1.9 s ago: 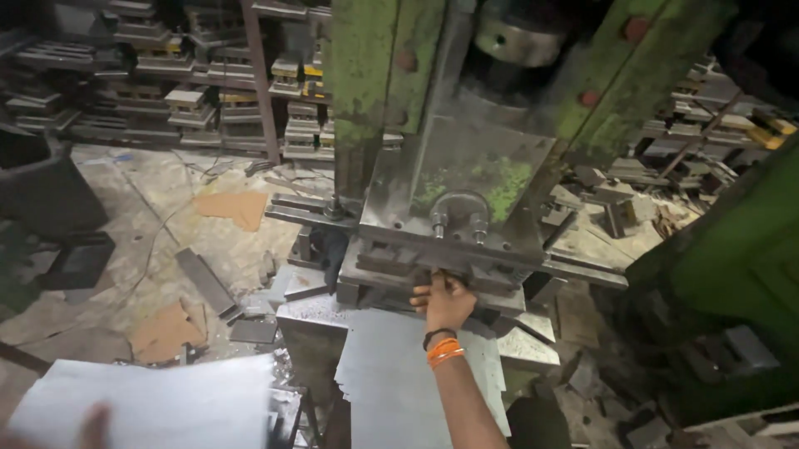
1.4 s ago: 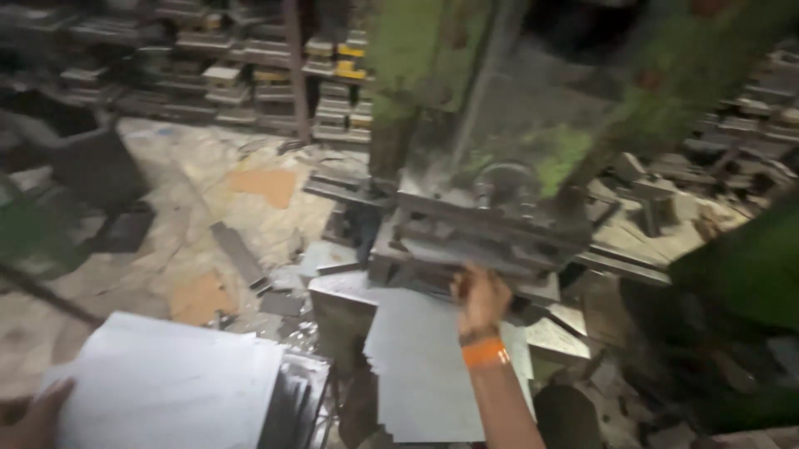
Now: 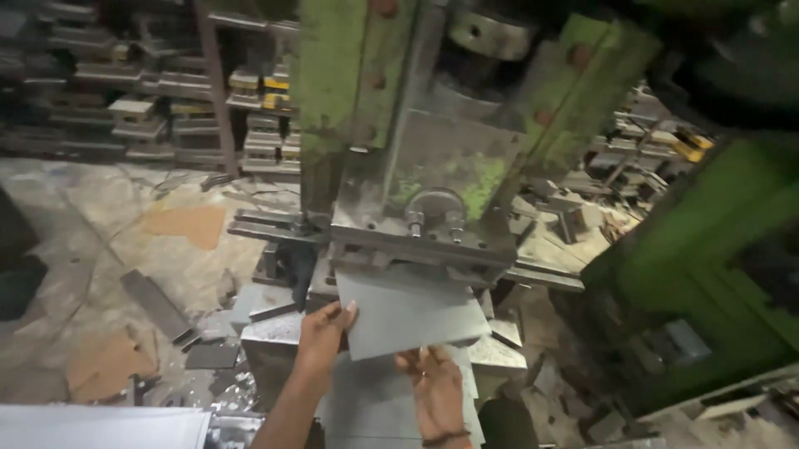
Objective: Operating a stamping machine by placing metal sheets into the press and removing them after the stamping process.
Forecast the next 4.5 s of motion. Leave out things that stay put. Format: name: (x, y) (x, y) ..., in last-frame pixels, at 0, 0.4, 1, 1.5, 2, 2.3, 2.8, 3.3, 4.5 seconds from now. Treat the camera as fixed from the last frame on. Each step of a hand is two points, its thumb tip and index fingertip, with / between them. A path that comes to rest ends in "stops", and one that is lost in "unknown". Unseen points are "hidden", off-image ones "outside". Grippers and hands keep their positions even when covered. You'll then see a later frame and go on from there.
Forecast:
grey metal sheet: (409, 312) (413, 315) (407, 306) (403, 307) (411, 272) (414, 271) (411, 272) (414, 272) (404, 285)
left hand: (352, 309)/(357, 306) (341, 302)/(352, 315) (294, 351)/(325, 355) (313, 370)/(338, 372) (343, 382)/(362, 382) (345, 382)/(360, 383) (345, 376)/(359, 377) (350, 384)/(363, 384) (12, 391)/(12, 378)
right hand: (427, 352)/(420, 351) (428, 357)/(419, 353) (415, 346)/(405, 350) (407, 324)/(396, 338) (416, 284)/(407, 282) (419, 267)/(411, 283) (415, 277)/(408, 294) (414, 278)/(404, 295) (407, 331)/(397, 332)

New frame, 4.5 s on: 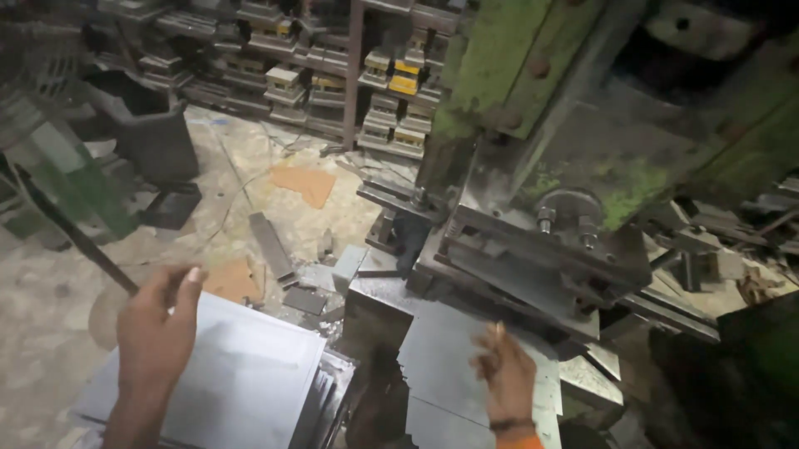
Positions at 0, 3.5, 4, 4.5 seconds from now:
grey metal sheet: (509, 287) (484, 372) stops
grey metal sheet: (218, 372) (501, 320) (512, 274) (510, 275)
left hand: (196, 281)/(195, 271) (423, 321)/(435, 329) (437, 352)/(447, 353) (436, 357)/(447, 358)
right hand: (503, 334)/(490, 331) (488, 358)/(483, 348) (513, 286)/(506, 280) (514, 284)/(502, 290)

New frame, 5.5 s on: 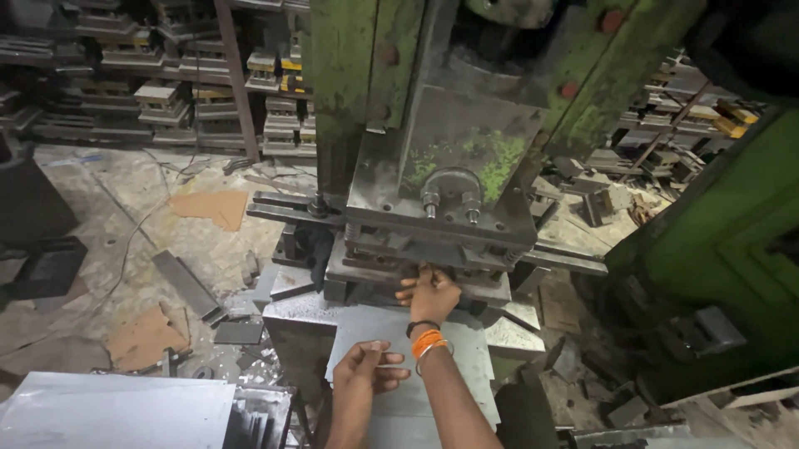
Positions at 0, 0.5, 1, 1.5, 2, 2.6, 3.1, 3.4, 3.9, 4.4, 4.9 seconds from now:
grey metal sheet: (427, 254) (424, 262) (406, 346) (402, 357) stops
grey metal sheet: (122, 414) (122, 414) (122, 414) (259, 429) (331, 394) (152, 440) (145, 434) (160, 439) outside outside (280, 380)
left hand: (374, 349)/(388, 348) (374, 344)/(388, 342) (132, 331)/(114, 302) (266, 361)/(203, 325) (241, 396)/(236, 374) (39, 429)/(14, 428) (27, 421)/(25, 424) (39, 428)/(27, 421) (20, 430)/outside (21, 425)/outside (170, 368)/(163, 366)
right hand: (426, 266)/(417, 273) (429, 270)/(421, 271) (436, 374)/(428, 392) (355, 442)/(352, 424) (434, 402)/(435, 408) (263, 381)/(271, 398) (264, 382)/(261, 392) (267, 372)/(264, 373) (257, 383)/(272, 396) (257, 382)/(283, 397) (363, 385)/(361, 373)

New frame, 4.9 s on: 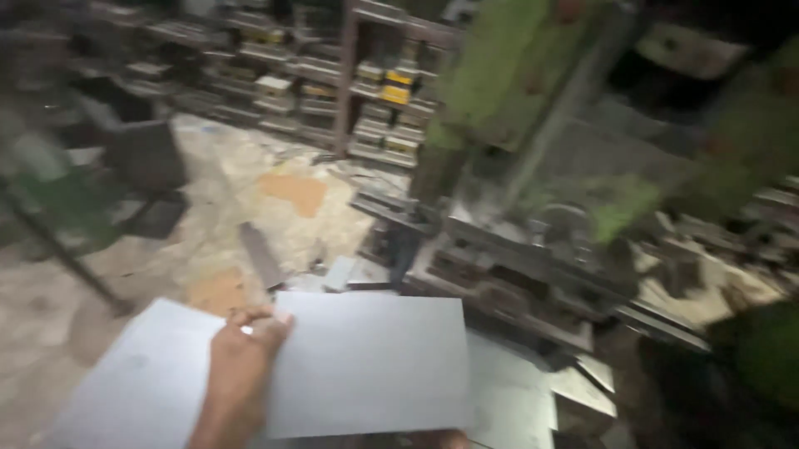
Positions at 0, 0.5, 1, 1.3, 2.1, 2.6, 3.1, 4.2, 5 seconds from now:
grey metal sheet: (371, 364) (516, 320) (517, 282) (525, 282) (523, 284) (513, 289) (503, 333) (467, 393) (467, 393)
grey metal sheet: hidden (310, 356) (310, 356) (310, 356) (310, 356) (310, 356) (310, 356) (529, 333) (539, 285)
left hand: (284, 325)/(276, 321) (429, 324)/(434, 325) (456, 369)/(458, 361) (451, 379)/(454, 370) (467, 381)/(468, 375) (411, 335)/(413, 326) (318, 321)/(316, 308) (447, 310)/(451, 312) (447, 333)/(458, 334)
right hand: (431, 394)/(429, 382) (520, 365)/(522, 373) (517, 295)/(510, 292) (525, 291)/(514, 296) (522, 295)/(508, 301) (512, 299)/(505, 300) (506, 373)/(497, 396) (524, 384)/(518, 381) (521, 289)/(507, 300)

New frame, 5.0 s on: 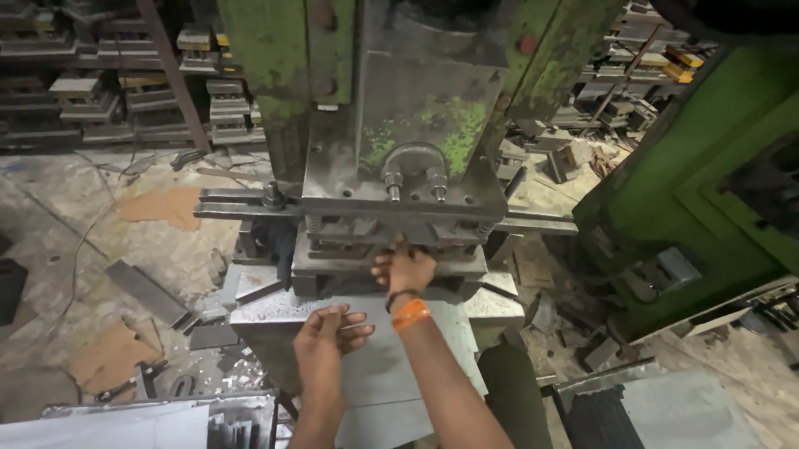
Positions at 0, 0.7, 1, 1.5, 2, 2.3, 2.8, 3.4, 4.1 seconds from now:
grey metal sheet: (397, 237) (383, 245) (379, 249) (371, 263) (369, 373) stops
grey metal sheet: (112, 430) (112, 430) (112, 430) (112, 430) outside (213, 446) (377, 315) (388, 244) (390, 245)
left hand: (334, 315)/(346, 310) (341, 317)/(351, 313) (340, 322)/(349, 317) (296, 319)/(302, 315) (143, 430)/(63, 409) (211, 385)/(143, 360) (304, 351)/(287, 322) (316, 335)/(319, 325) (329, 346)/(334, 334)
right hand: (401, 239)/(392, 253) (393, 253)/(386, 260) (392, 254)/(384, 257) (396, 260)/(393, 262) (368, 378)/(368, 396) (319, 427)/(310, 409) (427, 350)/(419, 334) (389, 257)/(384, 252) (394, 254)/(386, 269)

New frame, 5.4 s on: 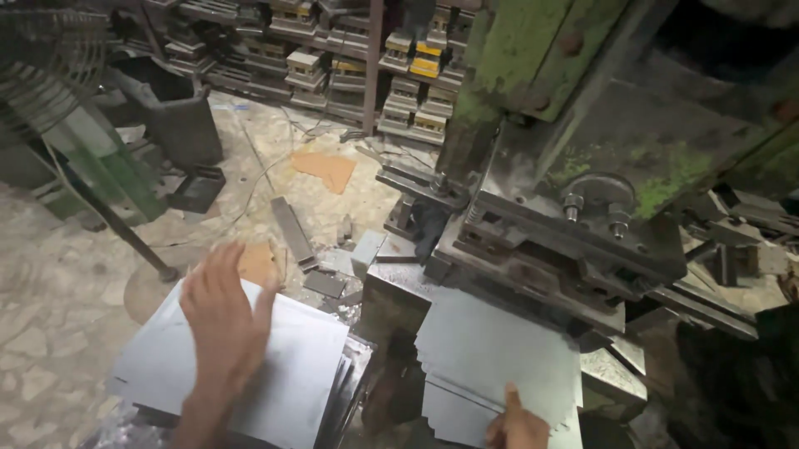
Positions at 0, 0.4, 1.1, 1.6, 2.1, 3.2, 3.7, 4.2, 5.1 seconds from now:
grey metal sheet: (243, 359) (351, 363) (554, 318) (557, 269) (558, 267) (548, 267) (548, 272) (516, 370) (516, 370)
left hand: (284, 290)/(251, 257) (400, 319)/(370, 266) (484, 306)/(488, 313) (467, 302)/(479, 308) (479, 308)/(490, 315) (480, 316)/(491, 320) (457, 318)/(466, 319) (412, 335)/(408, 324) (505, 391)/(463, 334)
right hand: (513, 383)/(495, 422) (425, 405)/(417, 380) (547, 353)/(542, 362) (539, 281)/(535, 279) (549, 274)/(533, 279) (541, 275)/(525, 287) (551, 278)/(544, 273) (541, 430)/outside (586, 446)/(586, 446)

